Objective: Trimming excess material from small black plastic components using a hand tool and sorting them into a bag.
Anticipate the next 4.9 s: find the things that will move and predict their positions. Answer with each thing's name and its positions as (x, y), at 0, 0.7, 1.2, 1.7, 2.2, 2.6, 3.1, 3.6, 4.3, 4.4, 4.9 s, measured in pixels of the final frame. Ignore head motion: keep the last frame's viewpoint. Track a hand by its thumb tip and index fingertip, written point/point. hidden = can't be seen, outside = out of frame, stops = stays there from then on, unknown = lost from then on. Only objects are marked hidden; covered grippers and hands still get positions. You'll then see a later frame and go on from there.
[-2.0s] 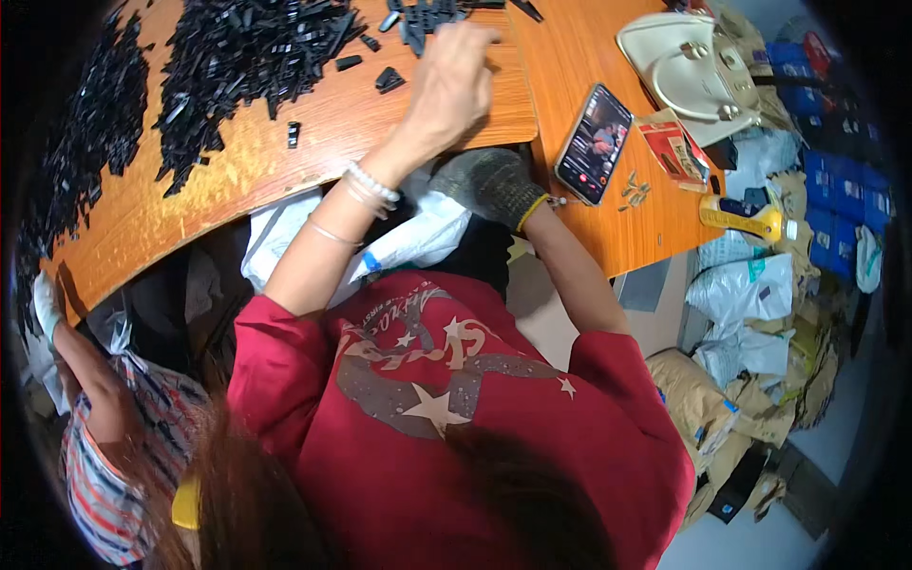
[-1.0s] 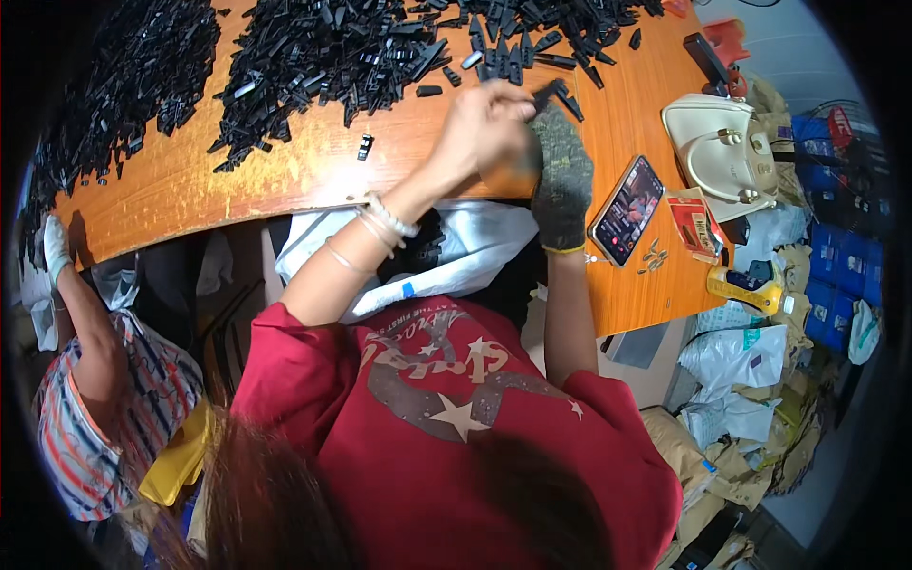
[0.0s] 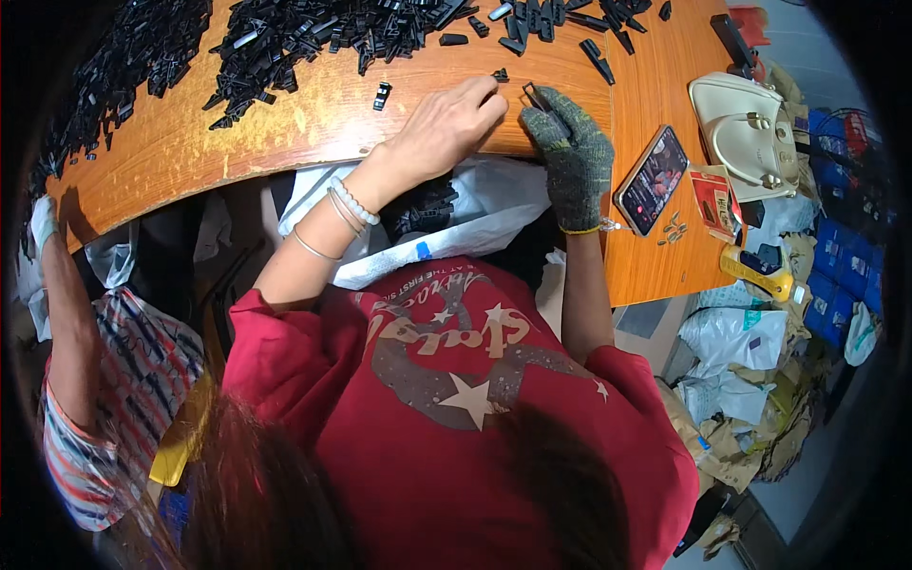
black plastic clip body with wire loop: (536, 98) (519, 117) (530, 126) (542, 135) (555, 147) (541, 148) (539, 142) hidden hidden hidden hidden
small black plastic clip lever: hidden (497, 113) (498, 122) (500, 133) (502, 146) (496, 153) (496, 155) hidden hidden hidden hidden
black plastic clip body with wire loop: hidden hidden hidden hidden hidden hidden hidden hidden (617, 75) (613, 105) (561, 106)
left hand: (489, 120)/(491, 109) (494, 109)/(500, 94) (494, 120)/(506, 105) (489, 112)/(503, 98) (502, 115)/(530, 131) (516, 120)/(509, 112) (514, 129)/(510, 127) (499, 41)/(498, 39) (597, 86)/(591, 71) (594, 111)/(589, 95) (502, 89)/(495, 84)
right hand: (533, 126)/(533, 101) (533, 133)/(527, 113) (524, 129)/(532, 117) (512, 121)/(516, 110) (554, 156)/(545, 128) (538, 165)/(521, 152) (531, 159)/(516, 143) (552, 168)/(531, 161) (574, 150)/(582, 117) (582, 143)/(589, 110) (556, 147)/(561, 116)

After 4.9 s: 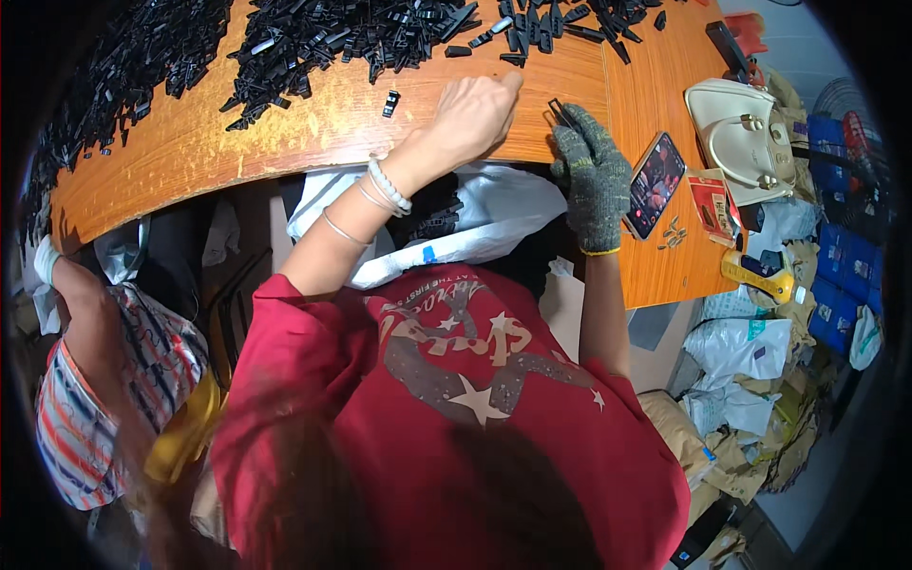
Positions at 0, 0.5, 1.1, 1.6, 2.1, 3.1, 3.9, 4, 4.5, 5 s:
black plastic clip body with wire loop: (561, 114) (529, 124) (516, 115) hidden hidden (526, 159) hidden hidden hidden hidden
small black plastic clip lever: hidden hidden (485, 112) (486, 113) (487, 130) (490, 171) hidden hidden hidden hidden
black plastic clip body with wire loop: hidden hidden hidden hidden hidden hidden (562, 22) (547, 42) (552, 111) (529, 134)
small black plastic clip lever: (513, 58) (513, 58) (513, 58) (513, 58) (513, 58) (513, 58) hidden hidden hidden (510, 122)
left hand: (505, 99)/(499, 94) (496, 123)/(488, 109) (488, 118)/(473, 105) (480, 117)/(477, 112) (483, 122)/(477, 116) (501, 147)/(488, 161) (545, 44)/(531, 32) (546, 62)/(526, 55) (517, 75)/(511, 65) (507, 124)/(507, 111)
right hand: (557, 154)/(561, 124) (538, 145)/(542, 124) (522, 134)/(530, 111) (515, 123)/(521, 108) (507, 120)/(510, 107) (526, 174)/(512, 150) (542, 197)/(530, 184) (560, 160)/(553, 141) (558, 127)/(554, 113) (543, 151)/(538, 136)

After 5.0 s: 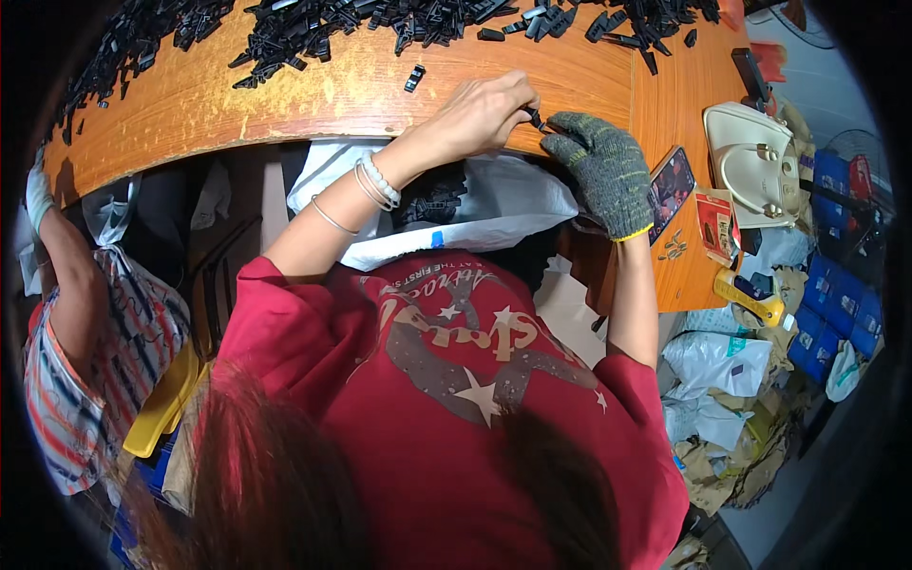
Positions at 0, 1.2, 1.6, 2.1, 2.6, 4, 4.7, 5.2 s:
black plastic clip body with wire loop: (549, 130) (567, 150) hidden hidden hidden hidden hidden hidden
small black plastic clip lever: (533, 115) (533, 144) hidden hidden hidden hidden hidden hidden
black plastic clip body with wire loop: hidden hidden hidden hidden (576, 84) hidden (549, 111) (554, 132)
small black plastic clip lever: (490, 34) (490, 34) (490, 34) (490, 34) (490, 34) (508, 97) (498, 104) (518, 130)
left hand: (527, 116)/(530, 103) (519, 141)/(521, 136) (500, 147)/(488, 144) (555, 30)/(551, 31) (531, 75)/(530, 70) (503, 94)/(509, 80) (505, 95)/(503, 73) (514, 107)/(526, 110)
right hand: (561, 149)/(557, 132) (562, 157)/(553, 137) (524, 180)/(516, 149) (533, 189)/(528, 171) (566, 108)/(565, 84) (528, 111)/(534, 96) (547, 125)/(547, 102) (550, 145)/(544, 119)

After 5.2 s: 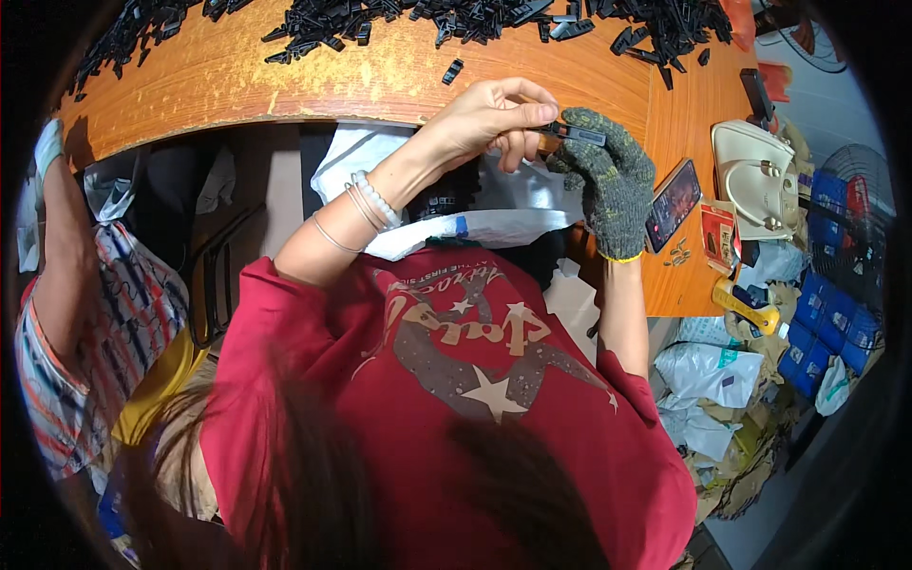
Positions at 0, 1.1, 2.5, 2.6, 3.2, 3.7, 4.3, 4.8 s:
black plastic clip body with wire loop: hidden hidden (565, 113) (569, 115) (590, 123) (587, 149) hidden hidden
small black plastic clip lever: hidden (587, 39) (548, 103) (549, 105) (546, 111) (554, 147) hidden hidden
left hand: (548, 107)/(555, 112) (559, 39)/(552, 39) (542, 103)/(544, 91) (543, 104)/(545, 94) (543, 107)/(542, 100) (572, 135)/(564, 136) (618, 56)/(586, 42) (626, 61)/(602, 48)
right hand: (577, 147)/(572, 123) (593, 136)/(583, 126) (570, 126)/(577, 107) (568, 119)/(575, 112) (576, 132)/(582, 112) (586, 157)/(574, 135) (586, 192)/(576, 174) (595, 150)/(589, 135)

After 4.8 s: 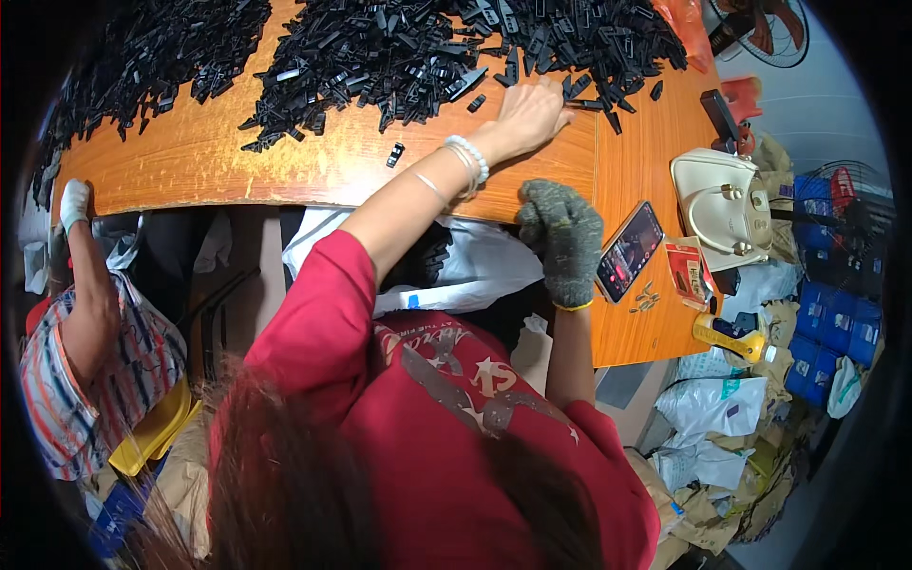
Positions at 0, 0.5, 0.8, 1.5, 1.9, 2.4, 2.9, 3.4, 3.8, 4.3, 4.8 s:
black plastic clip body with wire loop: (577, 87) (575, 162) (544, 174) (518, 191) (529, 193) (542, 195) (534, 209) hidden hidden hidden hidden
small black plastic clip lever: (476, 103) (476, 103) (483, 127) (497, 185) (495, 183) (489, 188) hidden hidden hidden hidden hidden
black plastic clip body with wire loop: hidden hidden hidden hidden hidden hidden hidden hidden hidden (539, 128) (524, 160)
left hand: (568, 112)/(544, 103) (557, 181)/(545, 200) (476, 111)/(471, 109) (492, 184)/(491, 174) (500, 186)/(498, 177) (494, 181)/(494, 179) (512, 200)/(484, 196) (529, 84)/(510, 83) (512, 99)/(506, 94) (527, 150)/(510, 141) (467, 132)/(467, 118)
right hand: (535, 210)/(529, 196) (553, 181)/(557, 154) (555, 190)/(550, 161) (514, 201)/(522, 180) (510, 192)/(523, 183) (521, 207)/(523, 185) (508, 221)/(506, 199) (511, 249)/(497, 235) (497, 242)/(488, 231) (517, 175)/(532, 142) (527, 181)/(529, 158)

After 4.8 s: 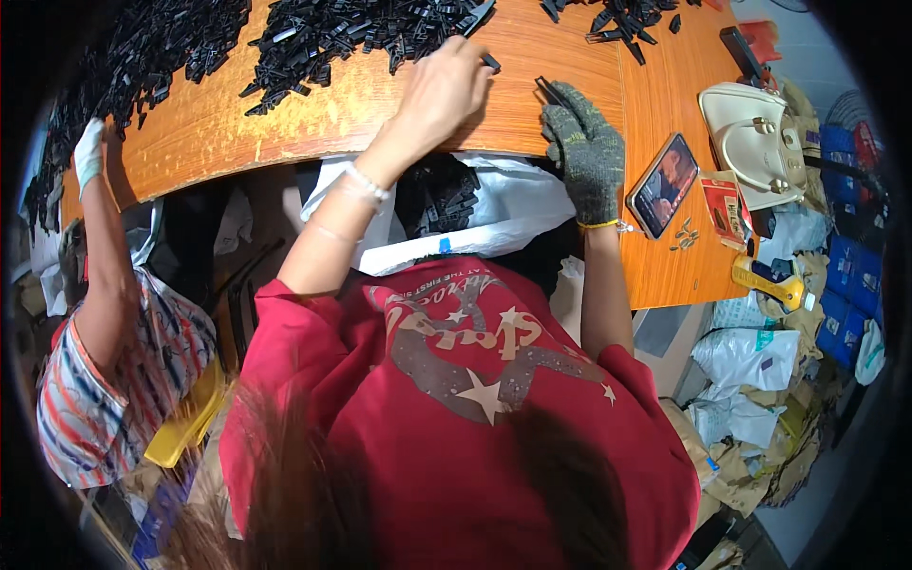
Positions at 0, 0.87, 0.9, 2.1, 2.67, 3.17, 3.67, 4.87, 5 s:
black plastic clip body with wire loop: (549, 91) (535, 117) (534, 118) (538, 139) hidden hidden hidden hidden hidden
small black plastic clip lever: (490, 63) (512, 110) (512, 110) (492, 131) hidden hidden hidden hidden hidden
heap of black plastic clip bodies: (620, 11) (620, 11) (620, 11) hidden hidden hidden outside (567, 14) (549, 16)
left hand: (485, 67)/(483, 54) (510, 113)/(508, 101) (510, 114)/(509, 102) (484, 127)/(489, 127) (498, 155)/(487, 148) (541, 27)/(539, 7) outside outside outside
right hand: (554, 112)/(554, 89) (552, 139)/(541, 123) (551, 139)/(541, 122) (522, 163)/(518, 140) (508, 176)/(504, 155) (522, 157)/(511, 136) (673, 5)/outside outside outside

